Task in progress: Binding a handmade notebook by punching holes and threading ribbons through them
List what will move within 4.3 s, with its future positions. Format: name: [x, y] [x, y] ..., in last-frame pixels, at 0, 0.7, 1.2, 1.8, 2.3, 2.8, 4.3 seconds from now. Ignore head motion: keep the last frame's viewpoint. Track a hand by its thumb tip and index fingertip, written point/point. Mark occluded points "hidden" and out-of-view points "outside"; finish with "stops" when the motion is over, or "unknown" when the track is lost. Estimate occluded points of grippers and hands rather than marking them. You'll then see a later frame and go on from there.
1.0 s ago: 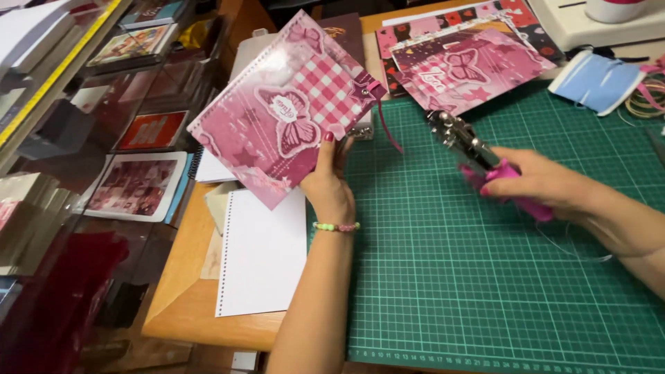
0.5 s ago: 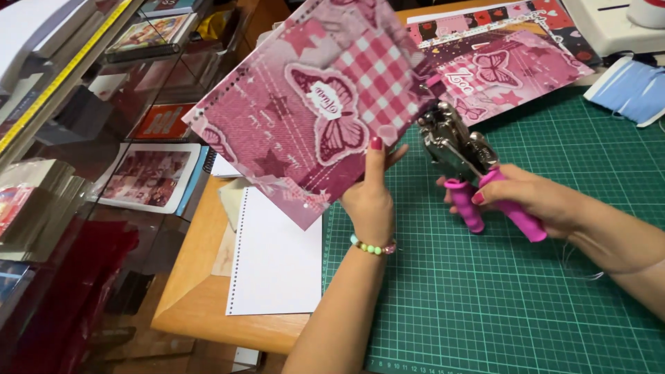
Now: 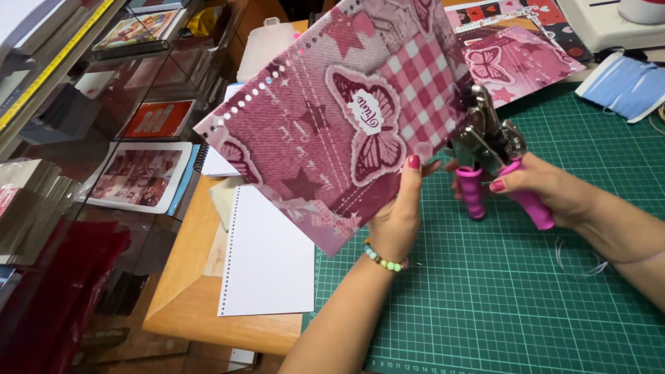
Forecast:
pink butterfly notebook cover with ribbon: [338, 116] [336, 127] [339, 124] [349, 107] [364, 190] [341, 304] [337, 132]
metal punch pliers with pink handles: [497, 156] [493, 155] [495, 152] [497, 132] [468, 171] [457, 244] [446, 132]
left hand: [416, 162]/[434, 161] [415, 164]/[449, 166] [417, 163]/[450, 171] [407, 152]/[431, 131] [483, 220]/[466, 114] [533, 261]/[517, 177] [510, 168]/[451, 139]
right hand: [492, 187]/[451, 168] [498, 186]/[452, 170] [494, 185]/[458, 176] [486, 165]/[485, 149] [477, 153]/[490, 139] [486, 220]/[491, 195] [440, 164]/[454, 159]

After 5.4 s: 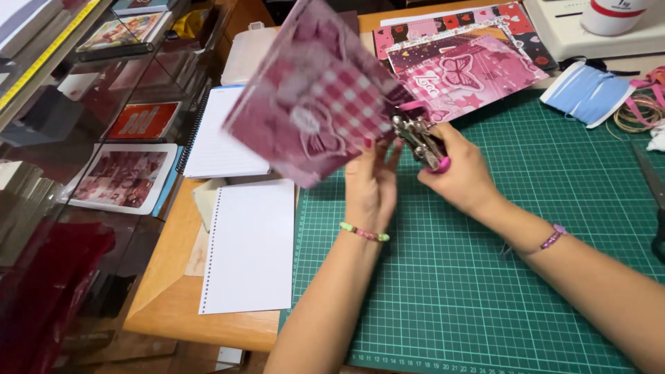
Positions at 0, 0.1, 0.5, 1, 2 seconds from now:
pink butterfly notebook cover with ribbon: [314, 96] [309, 97] [287, 101] [290, 103] [300, 101]
metal punch pliers with pink handles: [424, 145] [417, 148] [426, 141] [431, 133] [431, 143]
left hand: [368, 139]/[375, 135] [364, 136]/[376, 134] [357, 136]/[366, 135] [361, 140]/[363, 136] [367, 145]/[369, 147]
right hand: [425, 174]/[429, 141] [420, 179]/[421, 138] [424, 173]/[437, 125] [429, 157]/[451, 113] [420, 170]/[435, 129]

